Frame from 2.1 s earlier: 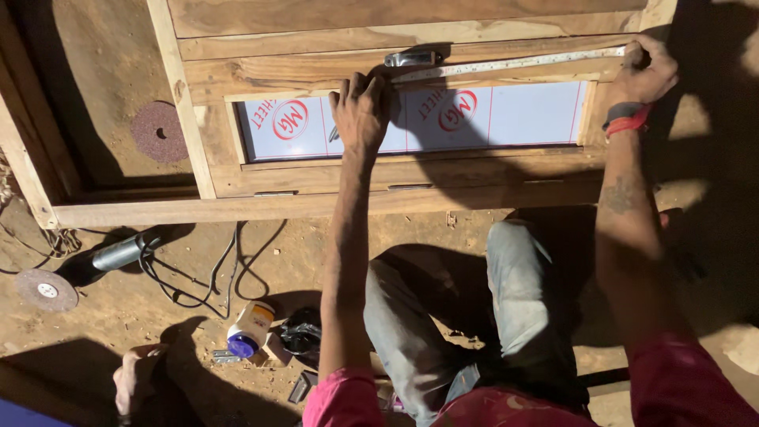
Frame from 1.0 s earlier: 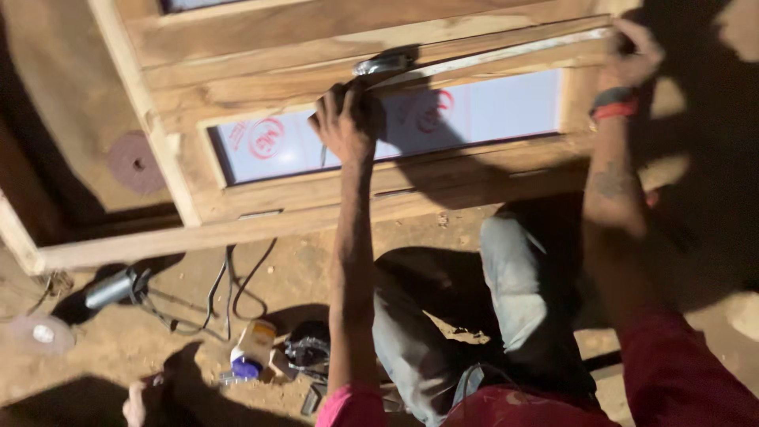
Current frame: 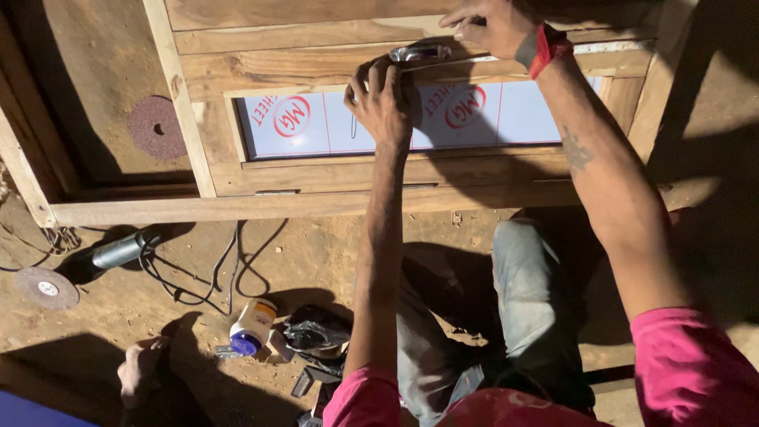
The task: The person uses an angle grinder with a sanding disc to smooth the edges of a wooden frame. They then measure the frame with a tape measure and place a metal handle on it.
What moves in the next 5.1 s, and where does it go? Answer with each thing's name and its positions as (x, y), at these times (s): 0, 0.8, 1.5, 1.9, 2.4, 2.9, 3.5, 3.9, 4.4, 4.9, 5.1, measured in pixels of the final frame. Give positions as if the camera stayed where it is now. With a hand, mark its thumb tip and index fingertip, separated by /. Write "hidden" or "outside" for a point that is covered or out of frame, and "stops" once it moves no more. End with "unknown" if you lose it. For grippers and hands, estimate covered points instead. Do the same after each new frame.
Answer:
white tape measure: (389, 69) (385, 71) (386, 71) (386, 72) (384, 72) (379, 71) (384, 71) (385, 70) (424, 138) (450, 240) (424, 242)
left hand: (402, 81)/(395, 65) (402, 78)/(396, 63) (402, 74)/(396, 64) (400, 78)/(394, 63) (403, 78)/(396, 66) (405, 74)/(396, 62) (404, 77)/(396, 64) (403, 79)/(395, 63) (442, 150)/(439, 129) (462, 237)/(466, 233) (433, 224)/(436, 221)
right hand: (457, 32)/(448, 22) (436, 48)/(434, 43) (431, 51)/(430, 43) (429, 50)/(429, 44) (430, 51)/(430, 44) (429, 52)/(430, 48) (426, 50)/(432, 49) (424, 51)/(428, 48) (433, 49)/(437, 45) (438, 41)/(438, 33) (439, 40)/(439, 33)

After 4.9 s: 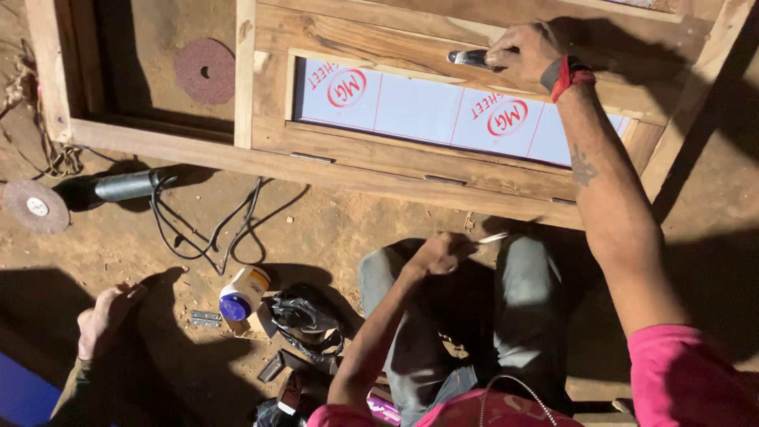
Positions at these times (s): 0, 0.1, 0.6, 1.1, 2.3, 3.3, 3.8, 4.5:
white tape measure: (458, 247) (433, 244) (412, 235) (414, 228) (414, 228) (414, 228) (423, 238) (420, 209)
left hand: (469, 247)/(472, 244) (444, 229)/(446, 227) (419, 213)/(415, 211) (337, 272)/(327, 261) (368, 319)/(359, 329) (431, 282)/(425, 262) (433, 240)/(424, 218) (434, 209)/(425, 199)
right hand: (490, 60)/(491, 53) (491, 59)/(492, 53) (492, 57)/(491, 51) (546, 149)/(556, 149) (516, 255)/(516, 244) (456, 223)/(450, 232) (475, 169)/(474, 169) (459, 126)/(460, 124)

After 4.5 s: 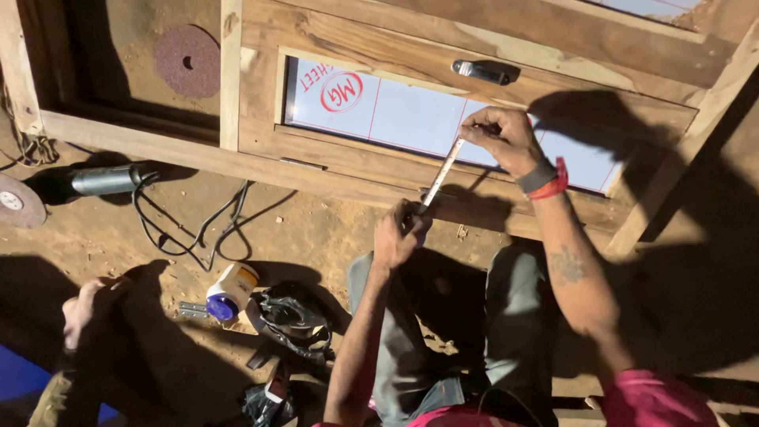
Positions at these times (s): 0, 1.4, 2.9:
white tape measure: (414, 218) (435, 166) (418, 169)
metal handle: (483, 71) (481, 78) (466, 92)
left hand: (428, 220)/(419, 208) (430, 139)/(431, 140) (409, 136)/(415, 135)
right hand: (457, 140)/(459, 138) (496, 88)/(504, 72) (509, 107)/(515, 87)

